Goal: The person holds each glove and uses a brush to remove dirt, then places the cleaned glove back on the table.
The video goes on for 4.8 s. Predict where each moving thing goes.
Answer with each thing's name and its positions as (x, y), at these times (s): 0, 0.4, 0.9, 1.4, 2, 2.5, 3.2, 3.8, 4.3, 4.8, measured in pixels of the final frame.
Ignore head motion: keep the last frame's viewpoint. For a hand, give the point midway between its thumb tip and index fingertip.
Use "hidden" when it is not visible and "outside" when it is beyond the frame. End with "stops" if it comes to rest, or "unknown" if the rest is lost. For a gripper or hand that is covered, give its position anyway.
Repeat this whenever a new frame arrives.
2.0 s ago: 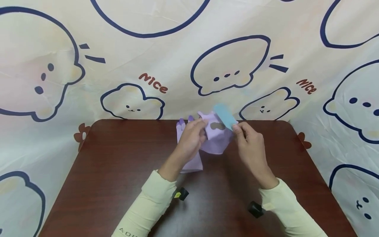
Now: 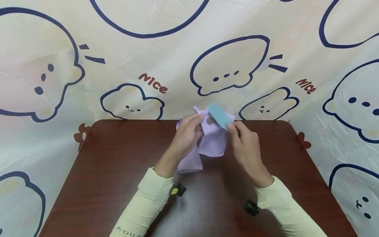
light blue scrub brush: (224, 121) (235, 117) (222, 121) (233, 116) (227, 118) (223, 119) (235, 116) (220, 121) (231, 117) (221, 120)
right hand: (225, 127) (232, 124) (223, 127) (231, 124) (227, 125) (224, 126) (234, 123) (221, 128) (232, 123) (222, 127)

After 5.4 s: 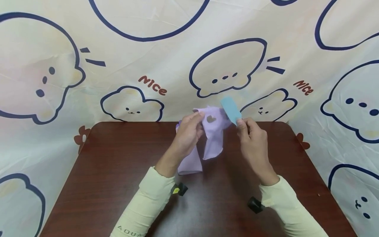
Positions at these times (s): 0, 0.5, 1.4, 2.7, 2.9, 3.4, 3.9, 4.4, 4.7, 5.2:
light blue scrub brush: (235, 117) (225, 121) (224, 123) (218, 124) (221, 122) (238, 115) (222, 121) (240, 116) (220, 123) (237, 118)
right hand: (233, 124) (226, 127) (224, 129) (220, 130) (221, 128) (235, 124) (224, 127) (237, 124) (222, 130) (237, 124)

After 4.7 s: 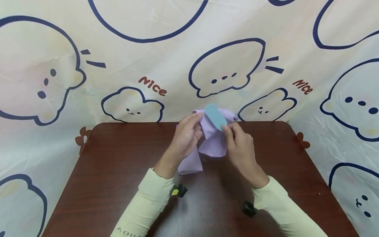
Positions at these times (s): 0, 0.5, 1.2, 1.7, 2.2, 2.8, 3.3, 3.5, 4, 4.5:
light blue scrub brush: (220, 122) (236, 117) (226, 118) (234, 127) (226, 134) (226, 129) (225, 131) (216, 135) (239, 122) (268, 123)
purple rubber glove: (213, 132) (214, 128) (216, 130) (210, 122) (214, 120) (211, 115) (204, 121) (208, 139) (222, 138) (241, 133)
left hand: (201, 113) (200, 113) (202, 112) (196, 108) (203, 111) (202, 113) (188, 120) (193, 130) (208, 139) (218, 120)
right hand: (222, 129) (236, 123) (226, 125) (222, 135) (210, 137) (214, 128) (218, 135) (213, 139) (228, 135) (251, 134)

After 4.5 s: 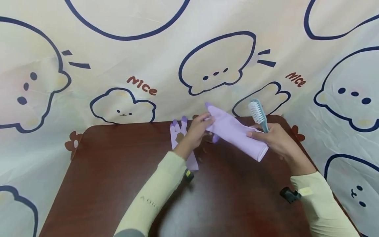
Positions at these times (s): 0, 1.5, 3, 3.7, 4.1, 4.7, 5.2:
light blue scrub brush: (261, 119) (248, 147) (234, 139) (216, 137) (207, 135) (190, 128) (190, 126)
purple rubber glove: (233, 131) (237, 138) (233, 143) stops
left hand: (211, 118) (221, 118) (175, 135) (169, 124) (169, 120) (176, 124) (174, 122)
right hand: (245, 131) (241, 155) (224, 148) (207, 146) (198, 144) (188, 137) (189, 135)

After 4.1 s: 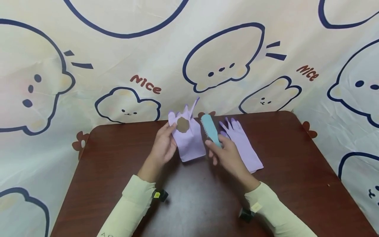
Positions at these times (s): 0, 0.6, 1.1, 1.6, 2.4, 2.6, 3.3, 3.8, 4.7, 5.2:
light blue scrub brush: (213, 134) (196, 127) (195, 126) (203, 120) (213, 117) (202, 120) (203, 119) (197, 122) (206, 116) (199, 120)
left hand: (174, 119) (181, 123) (179, 121) (179, 120) (179, 118) (184, 118) (182, 118) (184, 118) (179, 120) (177, 120)
right hand: (204, 144) (193, 137) (195, 135) (201, 131) (209, 128) (202, 129) (203, 128) (199, 131) (202, 127) (199, 129)

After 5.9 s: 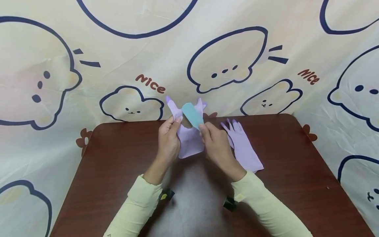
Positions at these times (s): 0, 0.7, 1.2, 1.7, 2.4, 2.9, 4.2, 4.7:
light blue scrub brush: (196, 121) (201, 115) (192, 119) (200, 114) (200, 116) (189, 119) (199, 115) (187, 120)
purple rubber glove: (189, 133) (178, 129) (179, 129) (181, 129) (180, 130) (185, 133) (180, 128) (182, 132)
left hand: (178, 116) (166, 113) (167, 111) (169, 113) (168, 113) (176, 115) (166, 113) (168, 112)
right hand: (197, 130) (199, 126) (193, 128) (198, 125) (199, 125) (191, 128) (199, 125) (189, 129)

